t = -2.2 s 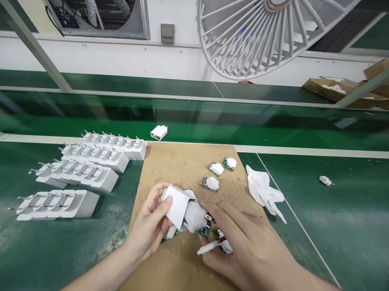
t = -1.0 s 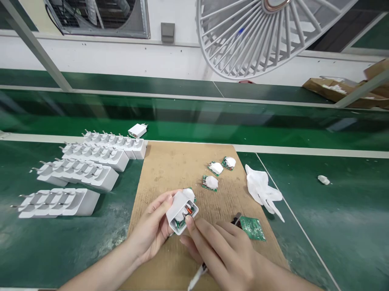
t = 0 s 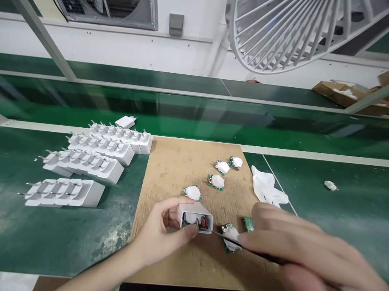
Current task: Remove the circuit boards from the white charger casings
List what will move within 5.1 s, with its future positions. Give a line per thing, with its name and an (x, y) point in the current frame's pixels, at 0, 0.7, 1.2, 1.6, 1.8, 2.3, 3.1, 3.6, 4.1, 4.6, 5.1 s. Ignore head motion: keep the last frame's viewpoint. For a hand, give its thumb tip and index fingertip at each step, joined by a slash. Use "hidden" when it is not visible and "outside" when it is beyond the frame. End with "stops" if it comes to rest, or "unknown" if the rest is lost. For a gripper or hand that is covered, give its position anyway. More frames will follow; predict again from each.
white charger casing: (196, 218) (195, 221) (189, 217) (196, 221) (196, 222) (192, 215) (206, 125) stops
white charger casing: (89, 193) (89, 193) (89, 193) (89, 193) (89, 193) (89, 193) (89, 194) (139, 193) (174, 183) (173, 192) (192, 202)
green circuit board with white putty: (193, 193) (193, 193) (193, 193) (193, 193) (193, 193) (193, 193) (193, 193) (193, 193) (193, 193) (200, 200) (208, 207)
tweezers with white-wrapped end: (235, 241) (264, 274) (248, 248) (293, 277) (288, 280) (229, 182) (205, 143) hidden hidden hidden (215, 216)
left hand: (199, 224)/(199, 207) (201, 232)/(199, 213) (198, 223)/(197, 208) (199, 228)/(196, 207) (199, 229)/(197, 209) (197, 222)/(194, 206) (94, 198)/(81, 191) (133, 192)/(112, 196) (168, 171)/(161, 168) (165, 175)/(164, 167) (188, 204)/(186, 186)

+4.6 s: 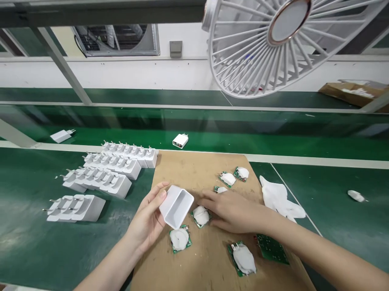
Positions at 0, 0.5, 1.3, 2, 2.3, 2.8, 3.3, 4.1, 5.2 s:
white charger casing: (176, 207) (195, 218) (189, 225) (191, 230) (190, 230) (190, 229) (190, 229) (190, 230) (198, 236)
green circuit board with white putty: (207, 215) (215, 222) (237, 245) (213, 239) (213, 240) (212, 241) (212, 241) (212, 240) (202, 240)
tweezers with white-wrapped end: hidden (221, 232) (286, 282) (235, 279) (233, 278) (229, 278) (229, 281) (229, 279) (223, 263)
left hand: (167, 190)/(167, 182) (190, 219)/(189, 201) (177, 194)/(187, 213) (181, 199)/(187, 214) (181, 199)/(185, 217) (183, 199)/(183, 220) (181, 199)/(181, 221) (182, 200)/(183, 221) (180, 209)/(193, 207)

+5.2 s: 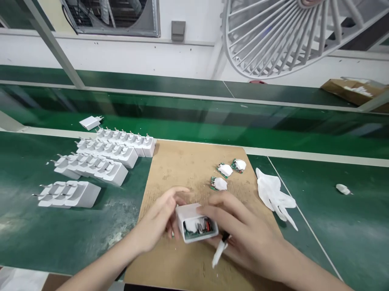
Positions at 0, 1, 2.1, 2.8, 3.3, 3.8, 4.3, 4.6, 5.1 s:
white charger casing: (196, 222) (176, 221) (175, 221) (170, 222) (149, 218) (203, 133) stops
white charger casing: (86, 194) (86, 194) (86, 194) (86, 194) (86, 194) (82, 193) (108, 205) (123, 215) (129, 214)
green circuit board with white putty: (198, 226) (193, 230) (193, 233) (194, 236) (187, 214) hidden hidden hidden hidden
green circuit board with white putty: (175, 231) (175, 231) (175, 231) (175, 231) (175, 231) (175, 231) (176, 228) (180, 230) (184, 230)
tweezers with white-wrapped end: (221, 248) (206, 232) (261, 272) (259, 282) (233, 233) (199, 233) (182, 233) (184, 234) (187, 237)
left hand: (179, 197)/(190, 195) (200, 238)/(196, 211) (202, 241)/(196, 219) (199, 244)/(194, 214) (192, 224)/(189, 200) (85, 193)/(64, 184) (98, 197)/(96, 202) (113, 205)/(113, 193) (129, 229)/(135, 198)
right hand: (214, 218)/(197, 212) (229, 249)/(212, 249) (212, 240)/(199, 238) (221, 249)/(203, 246) (221, 224)/(202, 202) (204, 137)/(208, 135) (183, 239)/(175, 219) (189, 232)/(181, 219) (194, 228)/(186, 222)

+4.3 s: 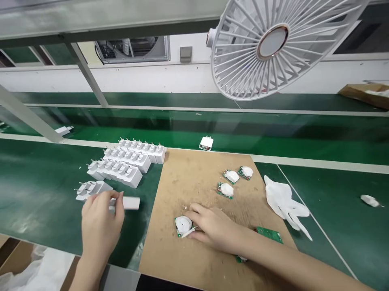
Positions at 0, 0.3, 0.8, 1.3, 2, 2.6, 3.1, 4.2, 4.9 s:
white charger casing: (126, 203) (138, 214) (142, 212) (202, 227) (193, 234) (193, 233) (192, 230) (198, 214) (190, 217)
green circuit board with white putty: (184, 226) (188, 227) (191, 227) (251, 234) (216, 241) (213, 242) (211, 240) (200, 223) (196, 226)
tweezers with white-wrapped end: (190, 232) (191, 234) (195, 236) (290, 262) (239, 266) (230, 273) (227, 271) (219, 245) (243, 220)
left hand: (121, 193)/(119, 198) (132, 202)/(132, 192) (145, 221)/(149, 196) (188, 193)/(203, 228) (189, 206)/(190, 228) (189, 207)/(190, 227) (189, 205)/(190, 228) (184, 216)/(197, 202) (201, 238)/(200, 213)
right hand: (191, 237)/(184, 219) (196, 232)/(189, 219) (201, 229)/(193, 222) (260, 239)/(256, 220) (226, 245)/(226, 238) (226, 251)/(226, 245) (224, 247)/(225, 245) (209, 224)/(199, 213) (263, 224)/(228, 221)

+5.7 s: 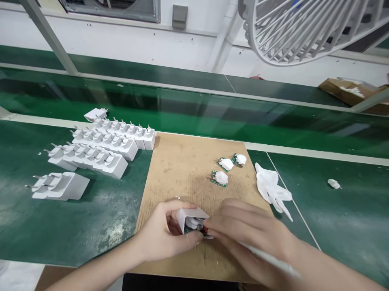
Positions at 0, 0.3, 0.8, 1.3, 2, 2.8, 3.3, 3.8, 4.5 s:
white charger casing: (194, 222) (195, 220) (196, 222) (186, 213) (231, 123) stops
white charger casing: (72, 186) (72, 186) (72, 186) (72, 186) (78, 189) (147, 206) (175, 214) (197, 204) (196, 211)
white charger casing: (46, 187) (46, 187) (46, 187) (46, 187) (58, 191) (136, 194) (143, 193) stops
green circuit board with white putty: (196, 226) (197, 223) (197, 224) (191, 207) hidden hidden hidden hidden hidden
green circuit board with white putty: (220, 178) (220, 178) (220, 178) (220, 178) (220, 178) (220, 184) (222, 192) (239, 196) (227, 226)
tweezers with white-wrapped end: (264, 256) (274, 259) (277, 250) (215, 223) (232, 143) (232, 170) (232, 189) (256, 198) (258, 260)
left hand: (203, 235)/(198, 211) (200, 230)/(194, 207) (202, 230)/(197, 209) (195, 225)/(184, 183) (80, 185)/(64, 176) (152, 208)/(153, 205) (169, 211)/(159, 200) (193, 186)/(193, 182) (190, 190)/(190, 185)
right hand: (227, 234)/(211, 239) (238, 239)/(222, 244) (235, 227)/(225, 241) (201, 207)/(189, 195) (224, 143)/(224, 137) (227, 182)/(217, 174) (231, 192)/(219, 186) (251, 206)/(243, 192) (253, 238)/(240, 219)

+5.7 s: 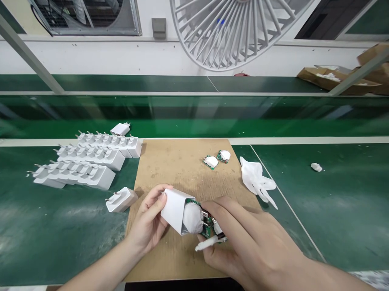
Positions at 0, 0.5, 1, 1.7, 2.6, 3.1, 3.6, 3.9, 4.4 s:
white charger casing: (177, 210) (177, 211) (177, 210) (177, 211) (183, 215) (184, 214) (186, 219) stops
green circuit board with white putty: (196, 218) (196, 219) (195, 217) (193, 217) (184, 217) (185, 216) (187, 222) (189, 227) (188, 224)
tweezers with white-wrapped end: (210, 242) (209, 242) (206, 240) (198, 237) (201, 227) (271, 187) (244, 246) (244, 255) (260, 227)
left hand: (167, 192)/(169, 186) (168, 192)/(169, 186) (167, 191)/(169, 186) (167, 192)/(168, 186) (177, 222)/(185, 192) (191, 229)/(191, 201) (192, 229)/(192, 206) (195, 235)/(195, 211) (194, 229)/(193, 213)
right hand: (223, 225)/(201, 208) (227, 225)/(205, 213) (224, 223)/(203, 211) (210, 222)/(197, 210) (195, 218)/(185, 209) (265, 180)/(248, 206) (225, 240)/(203, 226) (205, 239)/(194, 235) (211, 219)/(200, 221)

